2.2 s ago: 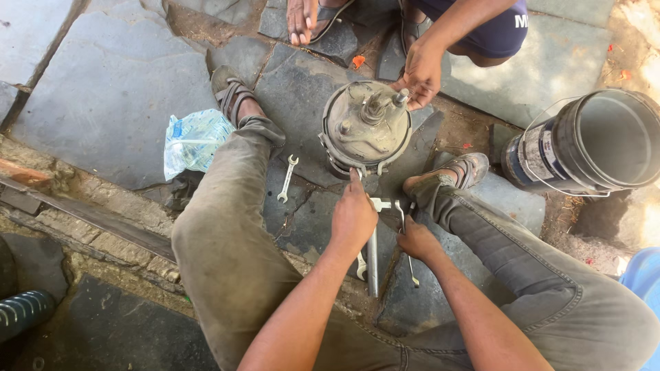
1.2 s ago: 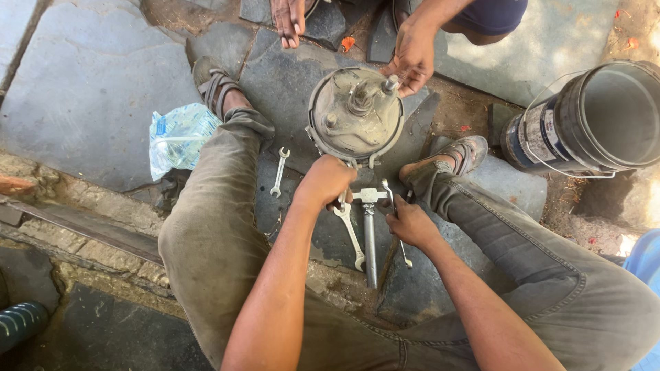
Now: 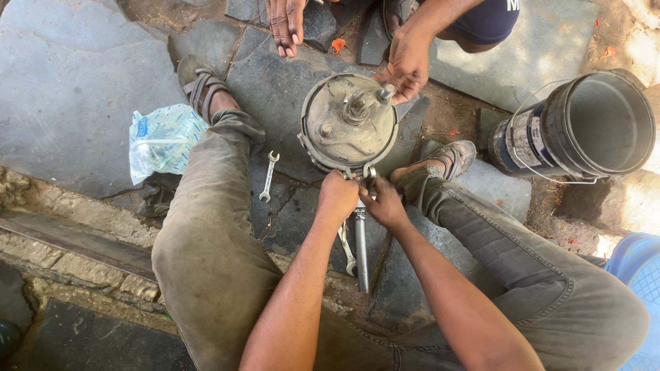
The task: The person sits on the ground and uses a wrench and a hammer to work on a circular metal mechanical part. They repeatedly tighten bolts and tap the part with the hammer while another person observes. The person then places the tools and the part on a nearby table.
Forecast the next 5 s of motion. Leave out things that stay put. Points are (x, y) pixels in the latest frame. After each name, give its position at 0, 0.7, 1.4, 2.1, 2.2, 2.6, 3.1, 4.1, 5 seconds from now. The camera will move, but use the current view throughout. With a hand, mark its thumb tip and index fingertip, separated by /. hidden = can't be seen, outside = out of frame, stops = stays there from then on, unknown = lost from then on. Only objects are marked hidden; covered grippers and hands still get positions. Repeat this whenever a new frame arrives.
long double-ended ring wrench: (372, 185) (410, 216) (372, 180) (406, 199) (411, 213) (474, 175) (407, 200) (382, 201) (455, 185)
right hand: (360, 190)/(366, 179) (387, 191)/(387, 198) (370, 189)/(378, 178) (415, 203)/(415, 225) (402, 184)/(405, 206) (463, 198)/(456, 193) (394, 217)/(396, 207) (375, 239)/(387, 202) (450, 215)/(442, 197)

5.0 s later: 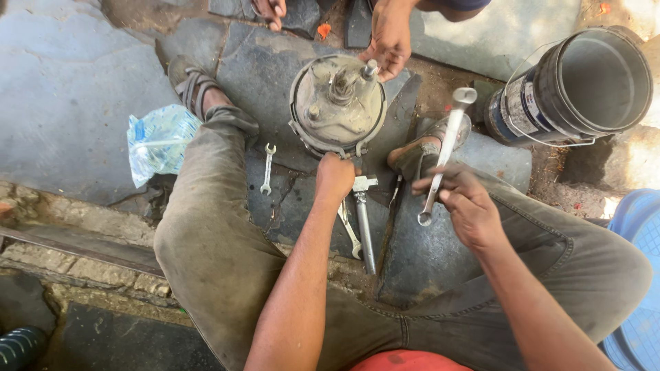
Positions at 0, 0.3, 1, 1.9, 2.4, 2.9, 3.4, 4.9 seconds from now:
long double-ended ring wrench: (444, 157) (436, 165) (366, 166) (397, 204) (409, 203) (371, 167) (368, 165) (371, 162)
right hand: (441, 186)/(432, 170) (412, 192)/(412, 177) (359, 168)/(361, 155) (374, 183)/(373, 193) (386, 173)/(390, 182) (364, 176)/(374, 169) (363, 176)/(369, 161) (371, 174)/(373, 154)

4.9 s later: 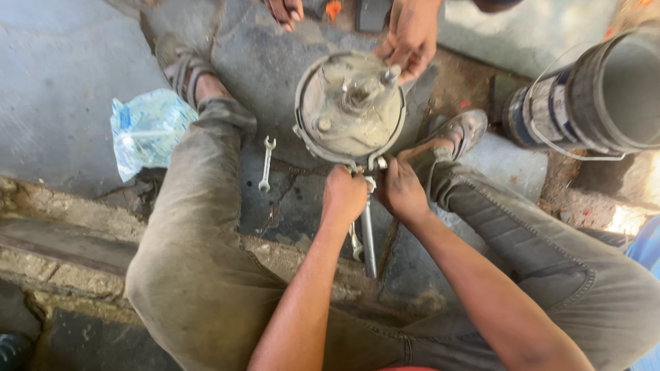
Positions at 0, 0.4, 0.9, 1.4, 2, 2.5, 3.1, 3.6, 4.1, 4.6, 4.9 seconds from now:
long double-ended ring wrench: (382, 167) (377, 165) (379, 162) (374, 165) (408, 227) (400, 206) (367, 173) (407, 227) (408, 217) (407, 221) (356, 246)
left hand: (361, 173)/(358, 177) (359, 175)/(353, 178) (358, 173)/(356, 177) (361, 177)/(357, 177) (359, 181)/(352, 176) (356, 179)/(350, 180) (355, 171)/(347, 172) (364, 180)/(357, 177) (350, 168)/(345, 167) (337, 199)/(343, 208) (348, 205)/(353, 215)
right hand: (382, 180)/(385, 160) (375, 168)/(380, 153) (376, 169)/(381, 157) (362, 176)/(372, 154) (383, 203)/(390, 219) (395, 197)/(404, 183) (351, 187)/(365, 166) (411, 273)/(406, 276) (387, 200)/(388, 198) (404, 206)/(408, 202) (355, 229)/(358, 211)

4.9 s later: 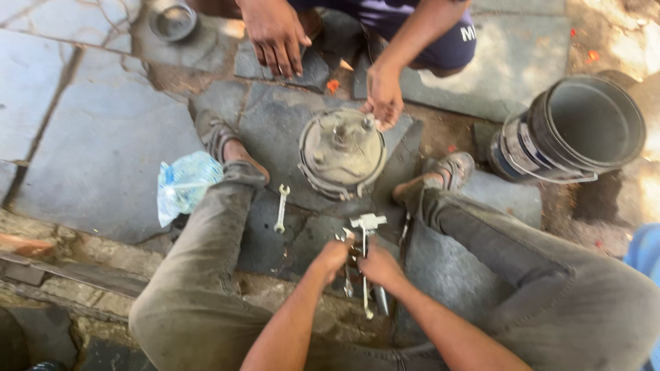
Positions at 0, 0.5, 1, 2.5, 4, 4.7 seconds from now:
long double-ended ring wrench: (365, 271) (320, 257) (315, 240) hidden (327, 253) (327, 253)
small silver wrench: (348, 274) (312, 287) hidden (334, 263) stops
steel hammer with metal handle: (375, 264) (375, 264) (367, 262) (378, 237) (413, 232) (421, 213)
left hand: (353, 231)/(359, 241) (328, 250)/(328, 257) (314, 264)/(312, 267) (342, 126)/(329, 120) (356, 144)/(349, 150) (358, 139)/(349, 147)
right hand: (362, 255)/(365, 239) (356, 252)/(359, 241) (360, 257)/(372, 254) (373, 218)/(374, 220) (407, 209)/(411, 212) (425, 190)/(421, 191)

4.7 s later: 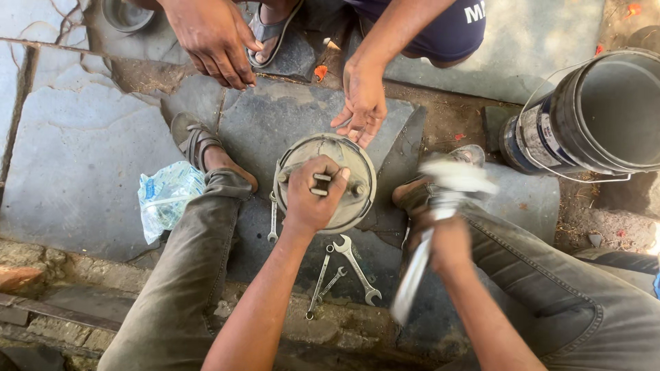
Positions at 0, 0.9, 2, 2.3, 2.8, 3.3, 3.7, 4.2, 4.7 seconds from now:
round grey metal brake chamber: (325, 183) (323, 186) (313, 185) (327, 187) (329, 204) (324, 204) (326, 212) (324, 212) (328, 208)
steel hammer with metal handle: (428, 237) (464, 221) (433, 277) (439, 282) (471, 251) (441, 265) (439, 242) (436, 280) (437, 279)
left hand: (346, 169)/(334, 179) (352, 185)/(342, 190) (315, 165)/(318, 175) (314, 162)/(336, 187) (323, 172)/(337, 209) (320, 181)/(333, 214) (329, 193)/(337, 227) (309, 190)/(330, 205) (326, 173)/(324, 207)
right hand: (432, 209)/(427, 209) (452, 194)/(456, 193) (421, 242)/(421, 242) (424, 243)/(424, 242) (463, 220)/(463, 219) (432, 239)/(432, 235) (414, 226)/(416, 219) (416, 245)/(421, 242) (417, 244)/(420, 241)

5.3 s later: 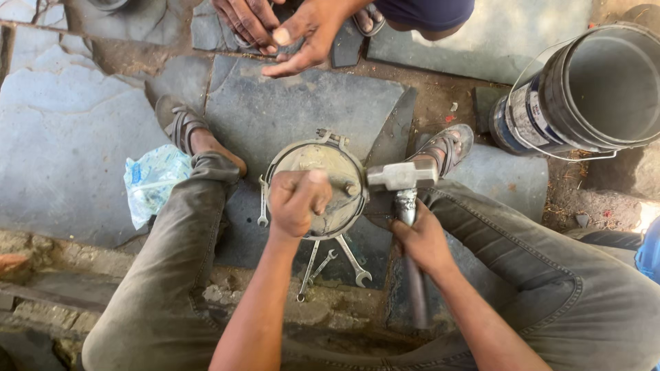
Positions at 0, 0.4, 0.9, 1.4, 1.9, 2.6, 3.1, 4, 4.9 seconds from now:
round grey metal brake chamber: (316, 190) (323, 186) (330, 190) (323, 172) (307, 162) (312, 138) (313, 124) (336, 127) (352, 134)
long double-ended ring wrench: (308, 268) (308, 268) (308, 268) (308, 268) (308, 268) (308, 268) (308, 268) (308, 268) (314, 227)
steel hammer with metal handle: (410, 239) (426, 223) (429, 267) (396, 261) (396, 251) (392, 255) (392, 255) (392, 255) (399, 233)
left hand: (322, 167)/(318, 202) (329, 171)/(325, 203) (320, 175)/(313, 168) (276, 143)/(287, 151) (283, 109)/(287, 143) (248, 138)/(253, 134) (249, 109)/(270, 103) (267, 128)/(276, 115) (320, 238)/(319, 238)
right hand: (395, 221)/(400, 211) (406, 190)/(410, 186) (396, 246)/(408, 243) (379, 261)/(383, 255) (386, 253)/(391, 244) (337, 99)/(340, 87) (368, 111)/(347, 110) (371, 95)/(360, 96) (390, 230)/(403, 222)

